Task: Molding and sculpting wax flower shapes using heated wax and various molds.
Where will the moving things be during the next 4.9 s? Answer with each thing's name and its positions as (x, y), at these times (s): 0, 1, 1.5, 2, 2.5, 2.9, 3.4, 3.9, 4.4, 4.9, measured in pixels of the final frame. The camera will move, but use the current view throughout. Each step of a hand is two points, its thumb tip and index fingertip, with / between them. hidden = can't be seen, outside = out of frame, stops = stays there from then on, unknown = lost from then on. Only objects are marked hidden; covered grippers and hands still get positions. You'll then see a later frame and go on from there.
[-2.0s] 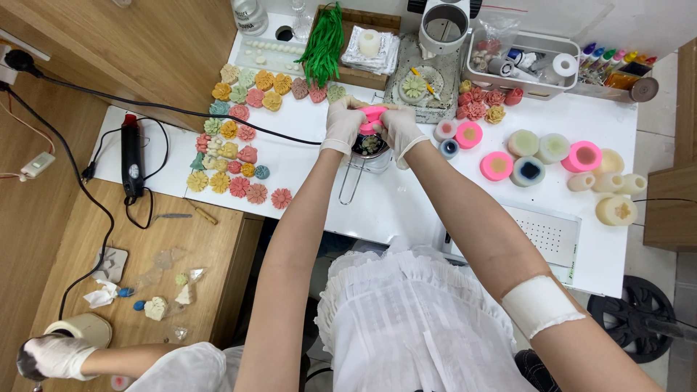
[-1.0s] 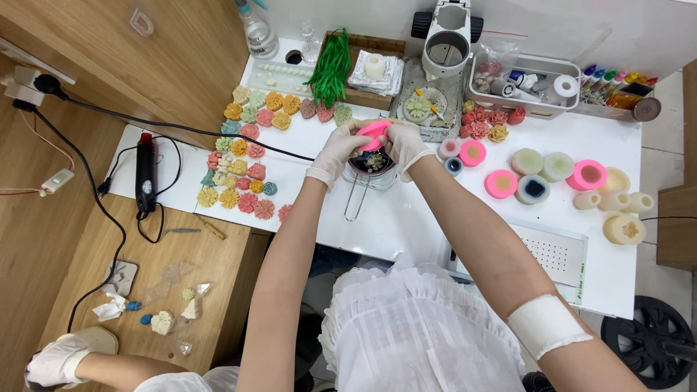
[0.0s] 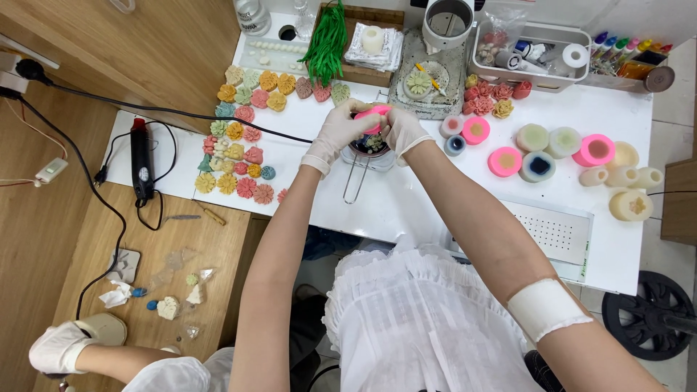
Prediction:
left hand: (376, 119)/(370, 110) (371, 132)/(357, 117) (371, 136)/(360, 113) (378, 138)/(376, 120) (378, 143)/(375, 111) (370, 122)/(368, 110) (347, 120)/(352, 122) (337, 114)/(352, 113) (354, 123)/(360, 122) (367, 127)/(356, 115)
right hand: (386, 115)/(376, 106) (383, 122)/(371, 116) (379, 126)/(373, 122) (380, 128)/(374, 118) (379, 128)/(374, 121) (380, 121)/(378, 122) (370, 116)/(367, 124) (379, 107)/(369, 110) (376, 117)/(376, 118) (380, 124)/(386, 112)

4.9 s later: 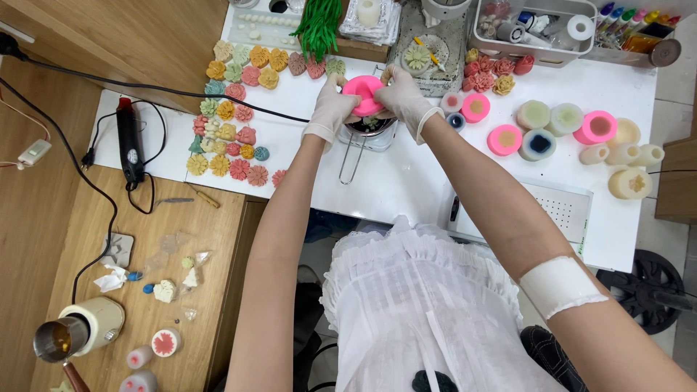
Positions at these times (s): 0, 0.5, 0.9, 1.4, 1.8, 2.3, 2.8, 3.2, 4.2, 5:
pink silicone flower mold: (363, 95) (365, 89) (366, 90) (366, 89) (376, 89) (375, 84) (373, 85) (373, 88) (367, 97) (363, 109)
left hand: (360, 99)/(349, 86) (352, 93)/(351, 79) (351, 91)/(355, 82) (352, 85)/(353, 73) (362, 84)/(360, 70) (360, 84)/(357, 67) (359, 82)/(356, 70) (360, 84)/(356, 74) (358, 94)/(351, 83) (342, 90)/(360, 98)
right hand: (374, 96)/(380, 84) (376, 91)/(375, 75) (384, 90)/(380, 80) (380, 93)/(375, 80) (389, 92)/(389, 81) (385, 87)/(377, 86) (381, 92)/(360, 93) (384, 95)/(368, 92) (383, 97)/(375, 101) (366, 123)/(367, 104)

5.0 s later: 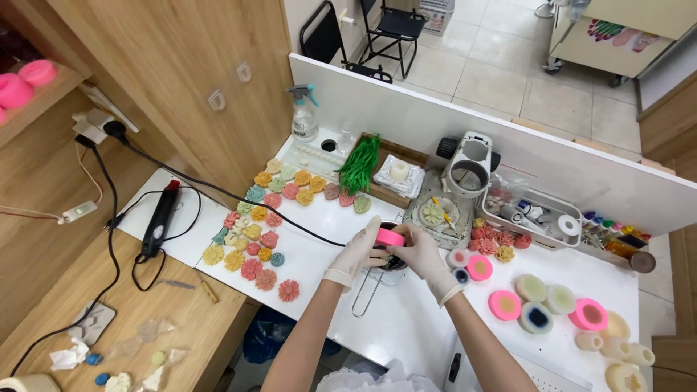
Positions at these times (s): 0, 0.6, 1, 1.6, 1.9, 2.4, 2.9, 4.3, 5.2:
pink silicone flower mold: (389, 237) (388, 243) (388, 245) (397, 260) (395, 267) (395, 270) (346, 271) (357, 269) (353, 276)
left hand: (377, 220)/(388, 229) (375, 237)/(373, 230) (376, 238)/(376, 229) (380, 248)/(389, 250) (374, 252)/(385, 257) (381, 259)/(382, 259) (335, 270)/(337, 262) (357, 256)/(353, 253) (347, 261)/(352, 266)
right hand: (389, 250)/(393, 235) (407, 258)/(410, 236) (404, 259)/(407, 244) (398, 268)/(411, 253) (397, 276)/(405, 260) (397, 277)/(402, 268) (401, 234)/(403, 229) (390, 275)/(383, 266) (450, 228)/(454, 224)

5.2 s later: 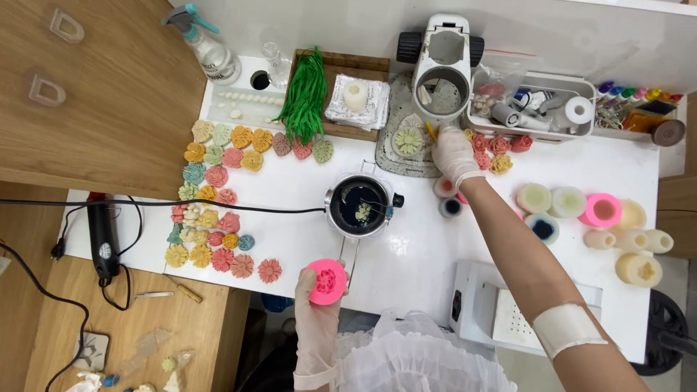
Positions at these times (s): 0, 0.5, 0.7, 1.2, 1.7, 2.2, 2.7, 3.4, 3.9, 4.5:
pink silicone flower mold: (326, 281) (341, 213) (341, 212) (342, 210) (342, 211) (345, 209) (346, 209) (335, 210) (342, 208) (341, 204)
yellow craft knife: (431, 132) (400, 219) (377, 241) (370, 234) (375, 227) (374, 228) (375, 219) (369, 222) (377, 232) (375, 229)
left hand: (311, 269)/(323, 262) (322, 197)/(334, 190) (327, 194)/(336, 192) (336, 192)/(338, 192) (340, 189)/(339, 193) (339, 189)/(338, 193) (339, 190)/(339, 191) (328, 188)/(331, 190) stops
right hand: (437, 138)/(441, 131) (411, 235)/(406, 214) (386, 254)/(384, 237) (376, 245)/(375, 228) (381, 236)/(381, 222) (381, 237)/(379, 224) (379, 227)/(381, 216) (375, 231)/(378, 218) (383, 241)/(383, 230) (379, 236)/(380, 225)

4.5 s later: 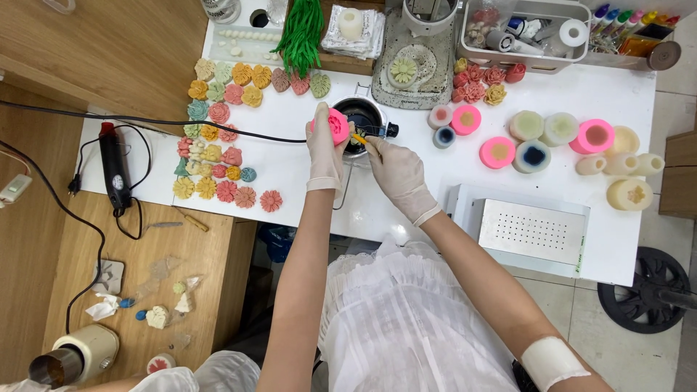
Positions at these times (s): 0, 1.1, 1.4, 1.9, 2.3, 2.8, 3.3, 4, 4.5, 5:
left hand: (321, 104)/(326, 114) (323, 105)/(327, 116) (323, 106)/(328, 116) (323, 106)/(328, 117) (323, 106)/(326, 115) (321, 113)/(339, 115) (313, 108)/(332, 111) (310, 110)/(333, 112) (311, 108)/(341, 113) (312, 108)/(341, 106)

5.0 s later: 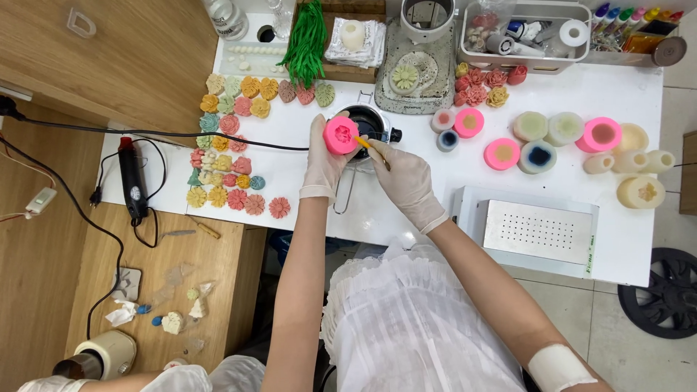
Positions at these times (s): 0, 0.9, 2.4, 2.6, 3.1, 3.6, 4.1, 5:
left hand: (316, 115)/(344, 113) (318, 114)/(349, 116) (320, 112)/(342, 127) (321, 111)/(342, 126) (321, 111)/(344, 129) (334, 115)/(353, 135) (316, 108)/(349, 121) (318, 109)/(346, 121)

